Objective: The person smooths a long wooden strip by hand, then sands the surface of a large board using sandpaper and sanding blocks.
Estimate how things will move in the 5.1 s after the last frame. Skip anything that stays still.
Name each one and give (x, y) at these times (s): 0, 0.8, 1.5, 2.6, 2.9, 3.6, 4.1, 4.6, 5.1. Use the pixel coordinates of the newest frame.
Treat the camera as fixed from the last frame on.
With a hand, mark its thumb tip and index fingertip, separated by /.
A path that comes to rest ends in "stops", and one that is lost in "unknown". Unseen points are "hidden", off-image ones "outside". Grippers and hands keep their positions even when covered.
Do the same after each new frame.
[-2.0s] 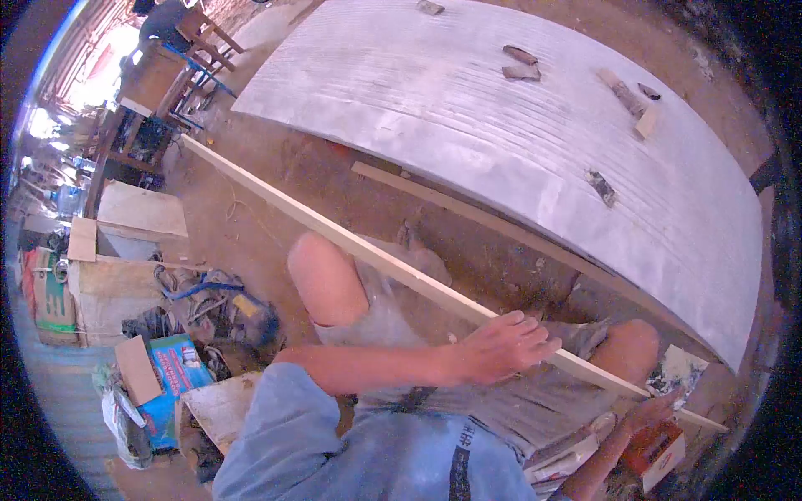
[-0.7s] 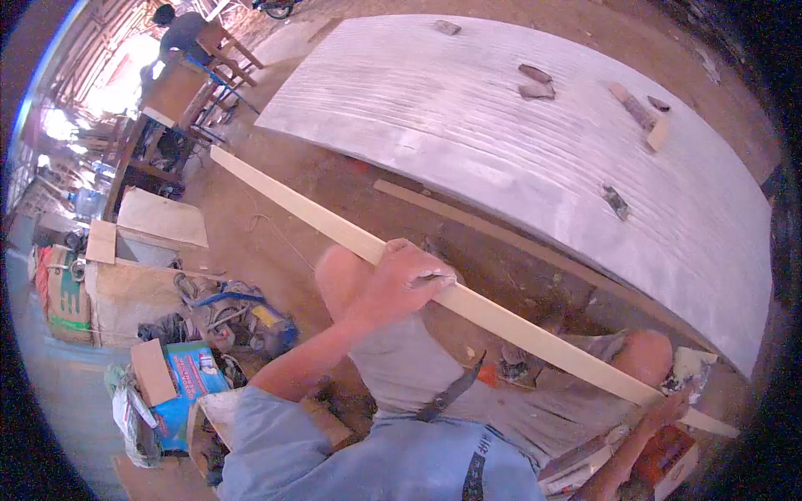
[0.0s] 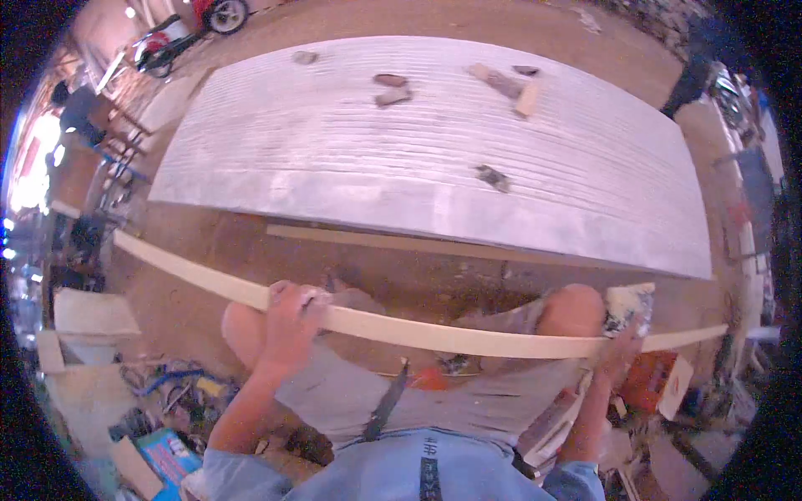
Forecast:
long pale wooden strip: (426, 336) (466, 336) (524, 288) (494, 263) (553, 274) stops
wide putty-stained scraper: (628, 309) (631, 306) (636, 298) (632, 304) (634, 304) (582, 344) (569, 360) (579, 337) (585, 344)
left hand: (325, 306)/(323, 302) (364, 331)/(372, 303) (406, 291)/(415, 267) (425, 270)/(420, 248) (416, 302)/(415, 287) (400, 311)/(393, 304) (414, 321)/(406, 311) stops
right hand: (633, 316)/(628, 321) (638, 313)/(630, 317) (640, 302)/(636, 302) (647, 309)/(642, 306) (654, 315)/(647, 309) (575, 346)/(574, 351) (561, 357)/(565, 359) (577, 348)/(584, 344) (581, 351)/(587, 349)

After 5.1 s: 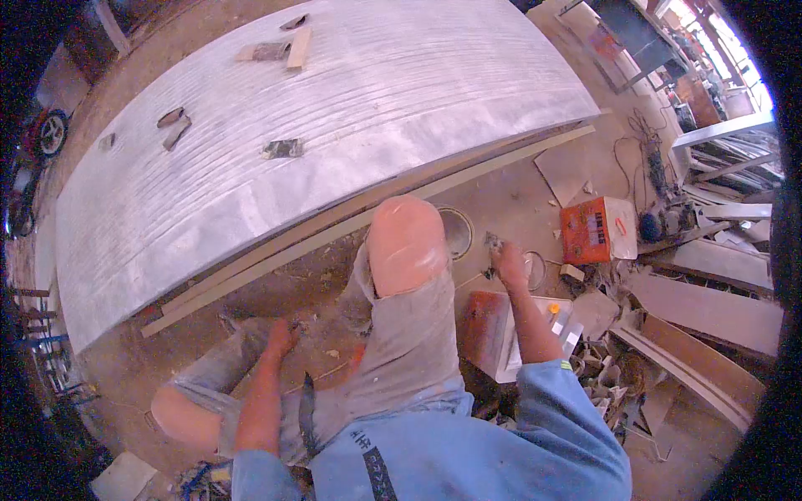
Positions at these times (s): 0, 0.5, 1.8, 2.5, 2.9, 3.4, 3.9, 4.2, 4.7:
wide putty-stained scraper: (494, 244) (536, 289) hidden hidden hidden hidden (555, 348) stops
narrow putty-stained scraper: (284, 149) (284, 149) (284, 149) (284, 149) (281, 149) (364, 103) (548, 333) (544, 337) hidden
left hand: (302, 326)/(298, 321) (308, 328)/(302, 324) (307, 317)/(305, 319) (188, 272)/(182, 248) (224, 295)/(222, 274) (227, 300)/(224, 275) (272, 333)/(274, 305) (278, 331)/(280, 305) (234, 319)/(240, 303)
right hand: (493, 253)/(500, 247) (552, 285)/(552, 277) (427, 259)/(422, 241) (276, 182)/(276, 164) (284, 157)/(278, 134) (360, 134)/(363, 136) (539, 355)/(538, 350) (546, 360)/(548, 357) (461, 248)/(461, 245)

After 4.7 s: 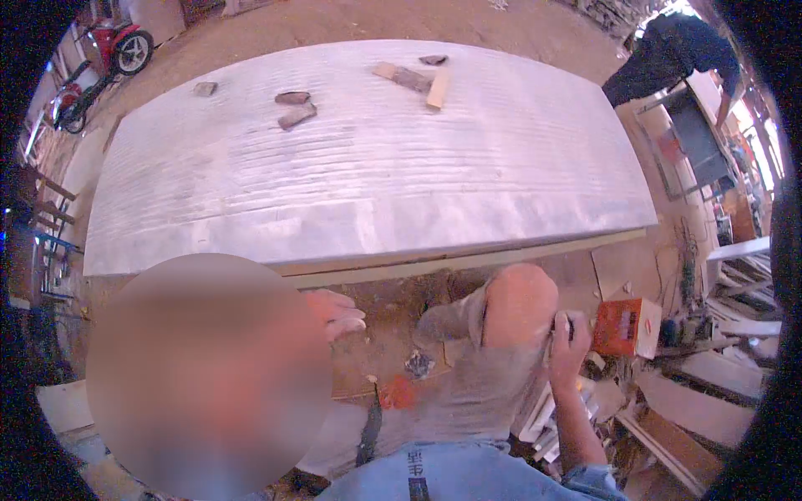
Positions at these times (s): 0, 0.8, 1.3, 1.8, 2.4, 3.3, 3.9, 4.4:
folded grey sandpaper: (297, 116) (303, 107) (303, 106) (305, 103) (312, 98) (320, 147) (494, 315) (498, 364)
folded brown sandpaper: (293, 98) (297, 95) (297, 93) (297, 93) (307, 93) (321, 124) (476, 301) (487, 344)
flat wooden piece with sandpaper: (403, 76) (391, 72) (405, 59) (417, 77) (429, 105) (570, 414) (582, 414) (599, 413)
wooden sanding block: (437, 89) (437, 89) (437, 89) (436, 75) (442, 90) (590, 395) (600, 401) (613, 408)
small dark sandpaper piece: (434, 60) (434, 60) (422, 60) (431, 88) (445, 118) hidden hidden hidden
left hand: (354, 329)/(358, 314) (298, 116)/(290, 94) (296, 109)/(287, 92) (299, 107)/(289, 91) (309, 107)/(314, 94) (316, 156)/(311, 127) (486, 328)/(489, 297) (479, 368)/(481, 358)
right hand: (563, 319)/(560, 316) (395, 83)/(405, 66) (409, 66)/(420, 57) (417, 93)/(435, 81) (438, 125)/(446, 105) (570, 405)/(590, 399) (562, 372)/(573, 350) (511, 372)/(500, 357)

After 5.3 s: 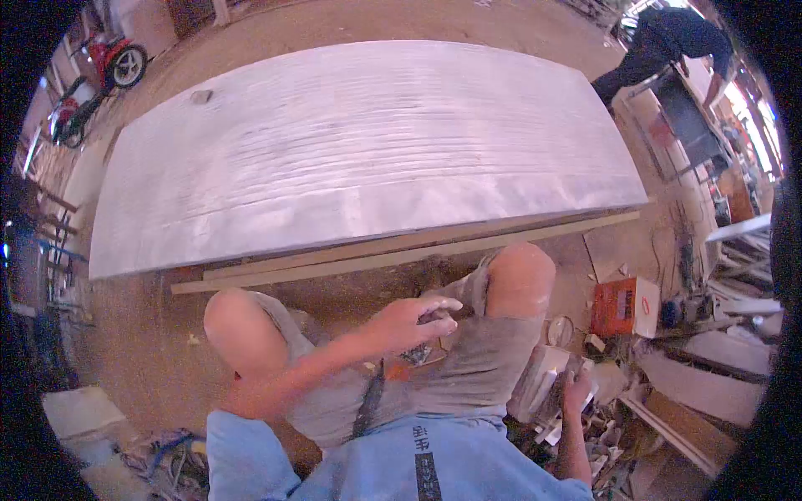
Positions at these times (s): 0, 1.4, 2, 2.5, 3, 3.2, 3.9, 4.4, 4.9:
folded grey sandpaper: (574, 369) (380, 181) (257, 198) (248, 205) (315, 195) (441, 172) (359, 189) (304, 210) (478, 192)
left hand: (451, 325)/(454, 306) (331, 313)/(342, 299) (362, 314)/(367, 303) (386, 327)/(393, 323) (370, 297)/(372, 293) (365, 314)/(366, 311) (381, 306)/(385, 298) (400, 299)/(407, 287) (379, 309)/(384, 297)
right hand: (571, 371)/(579, 366) (390, 181)/(378, 173) (267, 196)/(263, 192) (258, 206)/(252, 197) (328, 195)/(318, 183) (442, 183)/(437, 170) (369, 196)/(363, 183) (312, 212)/(310, 206) (472, 201)/(472, 191)

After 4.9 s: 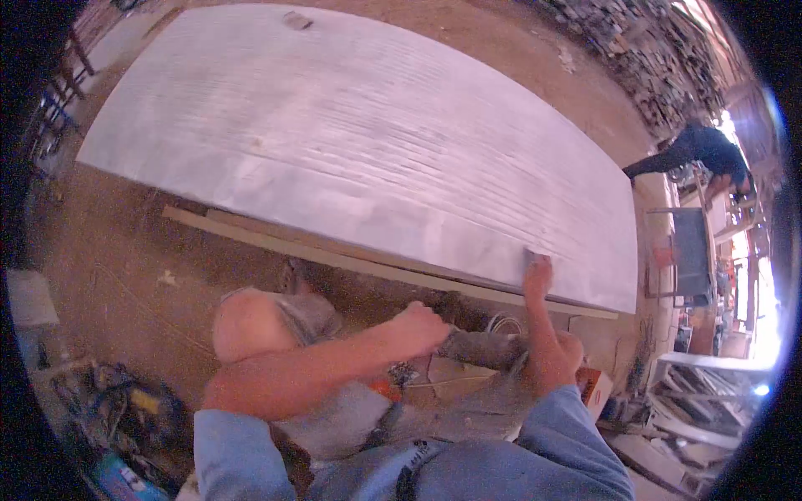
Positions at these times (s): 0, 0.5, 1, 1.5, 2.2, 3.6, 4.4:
folded grey sandpaper: (533, 257) (473, 289) (468, 341) (505, 393) (477, 361) hidden hidden
flat wooden piece with sandpaper: hidden hidden (533, 451) (533, 451) (524, 456) (349, 210) hidden
left hand: (437, 341)/(442, 330) (460, 306)/(447, 288) (466, 336)/(458, 331) (488, 375)/(484, 353) (484, 361)/(475, 332) (366, 222)/(355, 220) unknown
right hand: (525, 263)/(528, 253) (486, 296)/(484, 288) (482, 353)/(471, 353) (543, 405)/(540, 397) (518, 468)/(520, 468) (546, 289)/(546, 291) unknown

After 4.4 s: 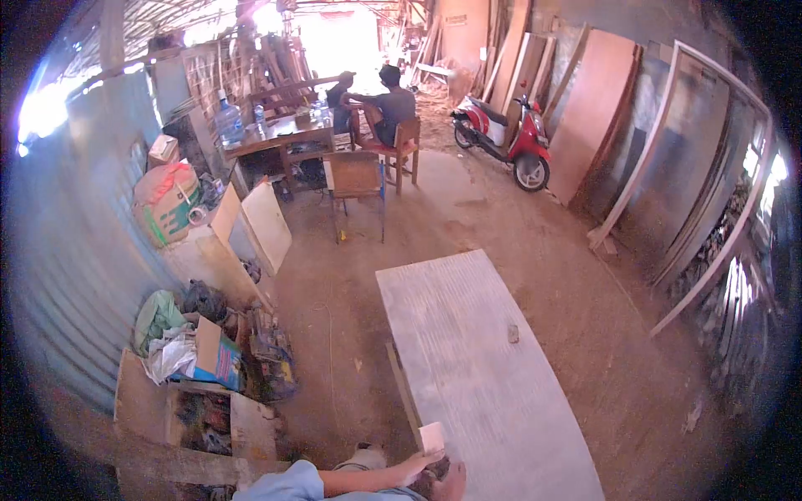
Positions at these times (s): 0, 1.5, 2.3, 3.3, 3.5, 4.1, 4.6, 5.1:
folded grey sandpaper: hidden (316, 222) (323, 159) (417, 157) (444, 157) (517, 162) (557, 196) (603, 246)
flat wooden piece with sandpaper: (432, 446) (387, 220) (406, 257) (468, 240) (460, 232) (467, 212) (541, 245) (543, 277)
left hand: (442, 452)/(446, 459) (313, 221)/(314, 220) (323, 154)/(326, 153) (424, 162)/(424, 164) (446, 163)/(445, 164) (521, 160)/(521, 163) (563, 196)/(563, 198) (603, 229)/(603, 231)
right hand: (427, 471)/(446, 456) (391, 217)/(395, 219) (411, 252)/(410, 261) (466, 236)/(464, 243) (459, 227)/(455, 233) (469, 209)/(463, 212) (541, 238)/(537, 245) (547, 271)/(540, 272)

